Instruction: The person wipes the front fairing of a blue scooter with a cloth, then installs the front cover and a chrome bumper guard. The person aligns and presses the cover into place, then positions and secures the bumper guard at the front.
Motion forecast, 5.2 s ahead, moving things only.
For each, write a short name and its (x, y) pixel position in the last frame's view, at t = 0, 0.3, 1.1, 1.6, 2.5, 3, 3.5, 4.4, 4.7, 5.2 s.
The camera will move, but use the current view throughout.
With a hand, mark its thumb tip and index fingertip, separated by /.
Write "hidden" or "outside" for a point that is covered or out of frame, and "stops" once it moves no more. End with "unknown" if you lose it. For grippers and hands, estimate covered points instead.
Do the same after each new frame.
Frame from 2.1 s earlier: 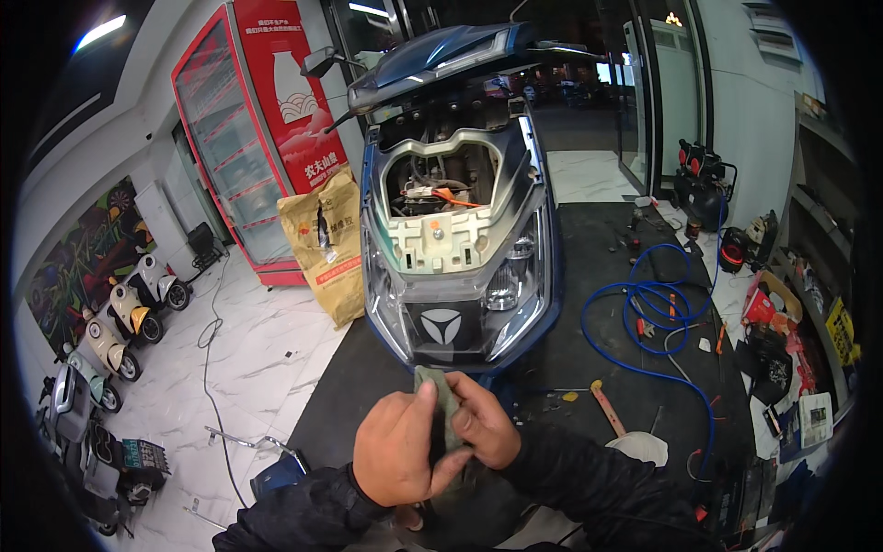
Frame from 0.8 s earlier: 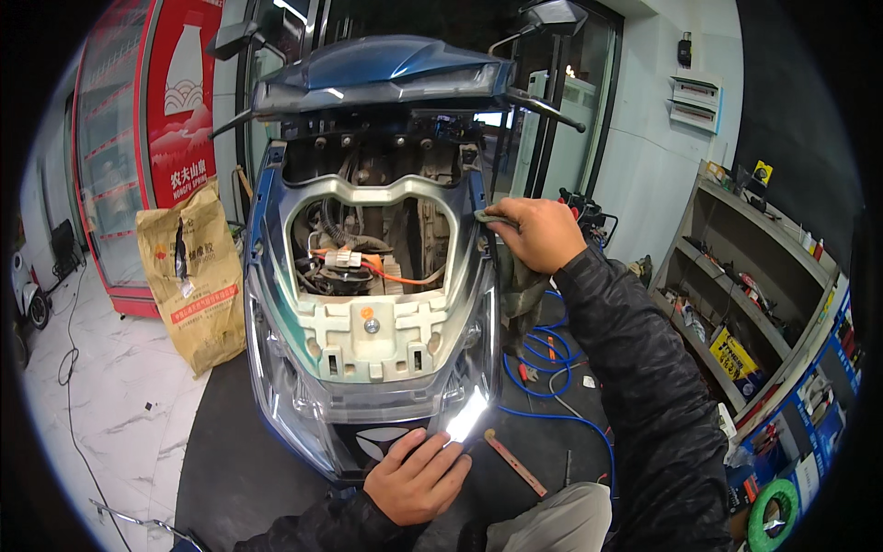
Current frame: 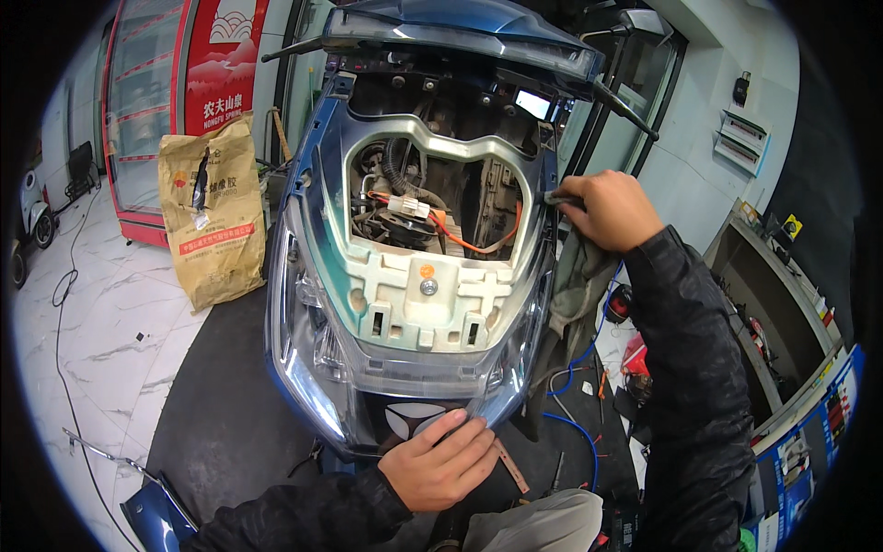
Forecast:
gray-green cleaning cloth: (577, 276) (574, 315) (572, 288) (558, 231) (546, 245) (551, 275) (558, 303) (541, 338) (533, 330) (533, 290)
left hand: (479, 465)/(487, 446) (478, 467)/(487, 446) (474, 464)/(483, 448) (463, 462)/(476, 447) stops
right hand: (565, 208)/(562, 195) (557, 253)/(554, 241) (583, 196)/(586, 185) (567, 171)/(569, 172) (552, 183)/(552, 183) (553, 208)/(553, 206) (564, 241)/(564, 240) (544, 253)/(544, 246) (544, 252)/(545, 240) (549, 223)/(547, 216)

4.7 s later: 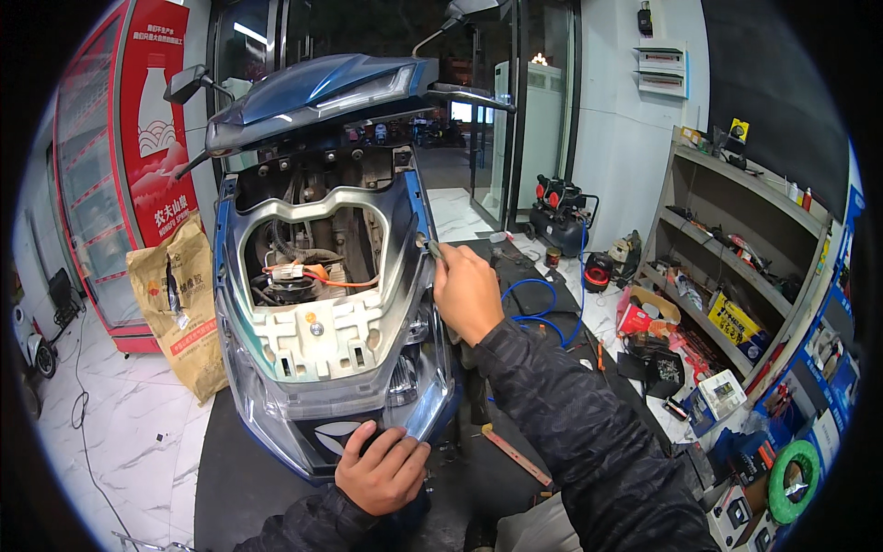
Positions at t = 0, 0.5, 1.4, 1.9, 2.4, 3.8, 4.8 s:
gray-green cleaning cloth: (455, 335) (443, 299) (461, 341) (488, 376) (456, 465) (469, 337) (441, 451)
left hand: (418, 464)/(421, 447) (420, 468)/(423, 450) (423, 468)/(426, 450) (423, 467)/(427, 448) (450, 479)/(437, 447) (408, 474)/(408, 461) (423, 468)/(401, 419)
right hand: (440, 262)/(441, 251) (436, 235)/(435, 229) (451, 282)/(448, 256) (500, 342)/(483, 326) (454, 438)/(433, 414) (449, 257)/(448, 246) (464, 413)/(447, 399)

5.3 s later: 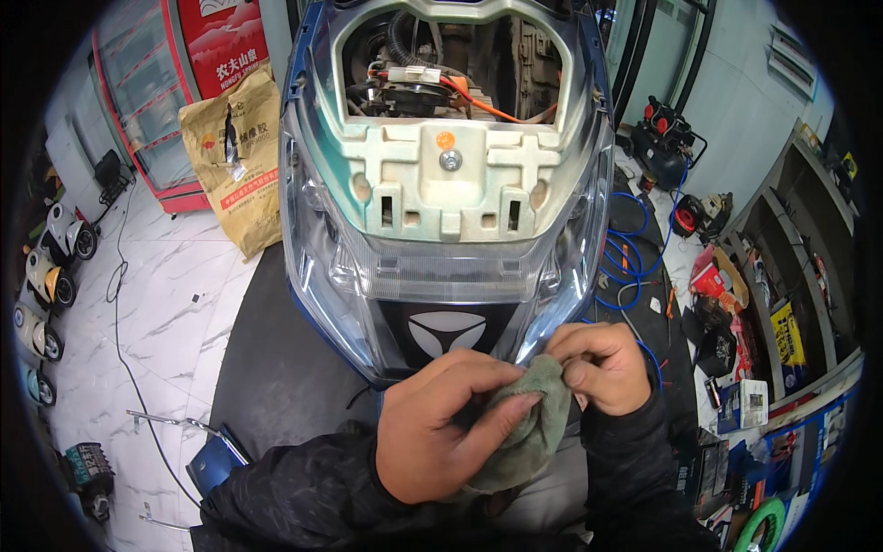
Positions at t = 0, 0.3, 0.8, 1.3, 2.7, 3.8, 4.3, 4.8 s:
gray-green cleaning cloth: (528, 428) (528, 420) (536, 404) (534, 413) (626, 189) (622, 222) (619, 239) (587, 272)
left hand: (523, 409)/(518, 378) (522, 398)/(517, 367) (515, 396)/(530, 354) (522, 397)/(518, 365) (575, 427)/(582, 398) (579, 398)/(565, 390) (576, 395)/(566, 384) (561, 385)/(561, 371)
right hand: (566, 376)/(543, 360) (598, 377)/(580, 361) (540, 384)/(543, 342) (540, 393)/(541, 356) (630, 119)/(620, 113) (620, 141)/(611, 138) (618, 159)/(607, 151) (593, 194)/(588, 193)

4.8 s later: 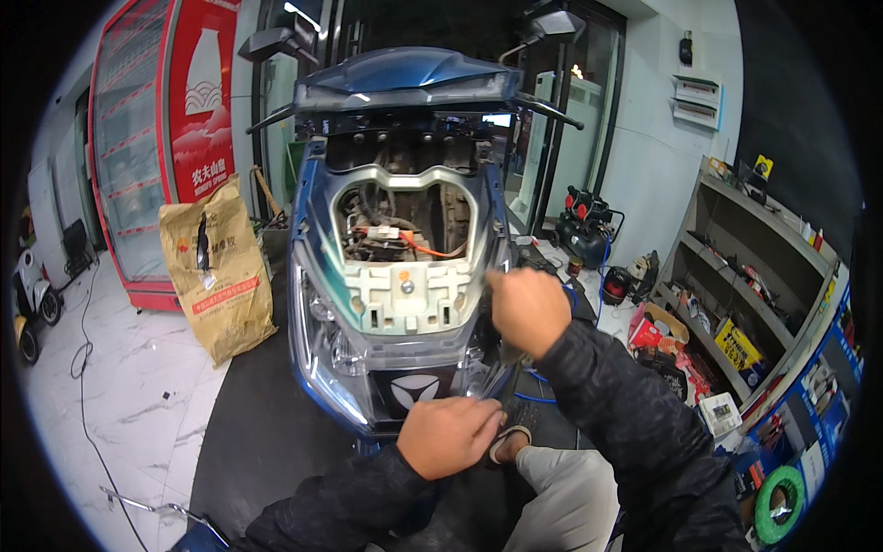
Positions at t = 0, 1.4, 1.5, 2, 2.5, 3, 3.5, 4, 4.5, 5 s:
gray-green cleaning cloth: (505, 345) (438, 362) (432, 362) (366, 358) (344, 364) (323, 357) (329, 397) (308, 331) (361, 421) (427, 477)
left hand: (498, 416)/(496, 408) (399, 328)/(378, 331) (382, 327)/(365, 334) (450, 425)/(422, 413) (465, 464)/(425, 458) (455, 427)/(444, 417) (224, 306)/(245, 303) (184, 304)/(211, 295) (313, 305)/(315, 294) (456, 444)/(474, 409)
right hand: (500, 293)/(498, 292) (333, 227)/(332, 219) (327, 229)/(327, 222) (355, 281)/(354, 273) (338, 256)/(343, 252) (314, 252)/(318, 250) (333, 317)/(337, 316) (331, 288)/(331, 283) (421, 392)/(406, 370) (473, 428)/(482, 423)

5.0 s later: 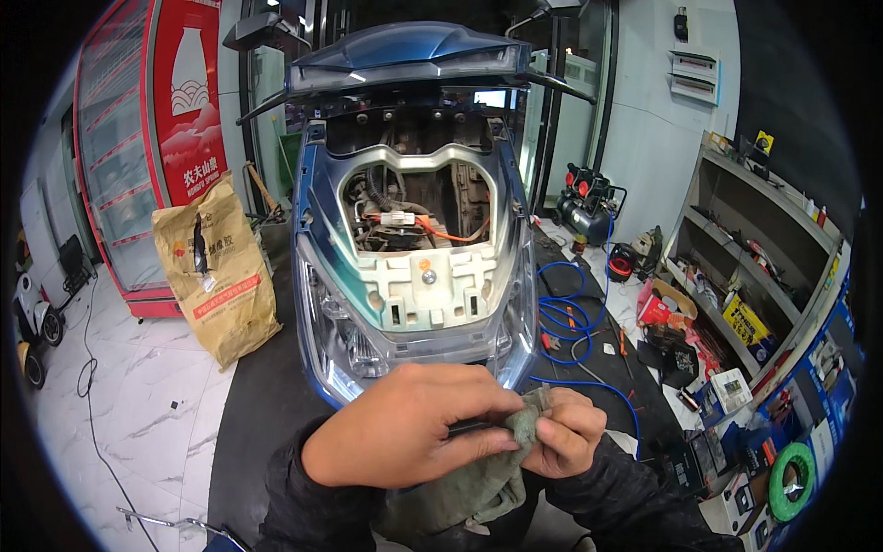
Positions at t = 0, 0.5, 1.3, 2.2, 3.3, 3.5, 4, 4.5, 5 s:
gray-green cleaning cloth: (469, 486) (541, 418) (370, 388) (379, 418) (530, 468) (541, 407) (525, 362) (513, 388) (517, 385)
left hand: (500, 449)/(517, 410) (533, 445)/(542, 414) (323, 250)/(317, 248) (355, 300)/(345, 292) (518, 485)/(520, 460) (484, 490)/(485, 473) (467, 505)/(468, 493) (503, 503)/(506, 489) (510, 512)/(513, 496)
right hand: (508, 426)/(525, 423) (513, 418)/(551, 418) (353, 281)/(351, 265) (386, 331)/(374, 304) (533, 425)/(532, 402) (537, 303)/(547, 266) (505, 323)/(499, 286) (507, 319)/(503, 307) (512, 314)/(510, 304)

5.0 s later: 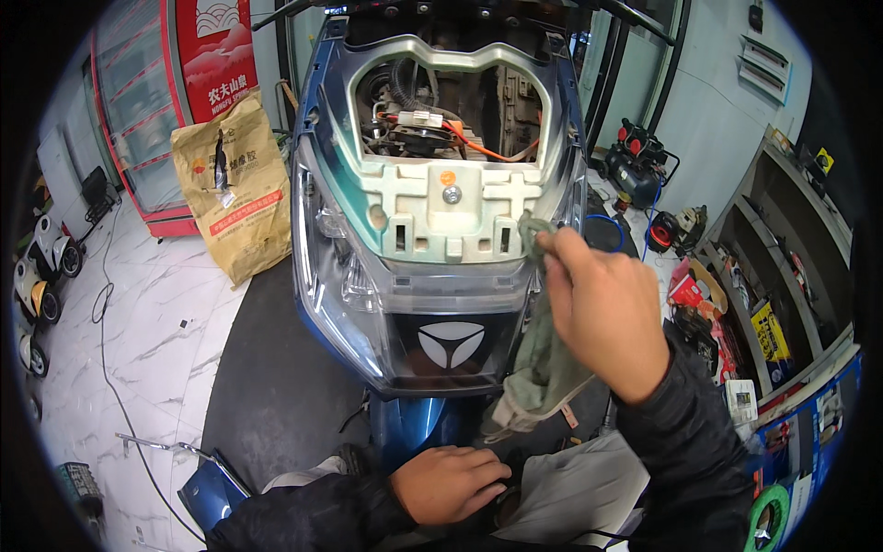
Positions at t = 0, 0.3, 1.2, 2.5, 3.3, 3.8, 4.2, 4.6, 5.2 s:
gray-green cleaning cloth: (541, 352) (541, 350) (451, 374) (462, 405) (497, 403) (489, 386) (455, 404) (460, 455) (391, 398)
left hand: (500, 493)/(508, 474) (508, 491)/(516, 472) (458, 436)/(432, 369) (470, 414)/(455, 378) (468, 434)/(470, 416) (482, 441)/(479, 414) (439, 426)/(446, 388) (448, 414)/(459, 386) (357, 250)/(341, 244)
right hand: (551, 261)/(550, 248) (547, 265)/(548, 252) (461, 417)/(459, 376) (470, 386)/(459, 362) (501, 362)/(491, 335) (486, 438)/(488, 362) (480, 466)/(447, 400) (479, 476)/(443, 389) (479, 441)/(481, 378)

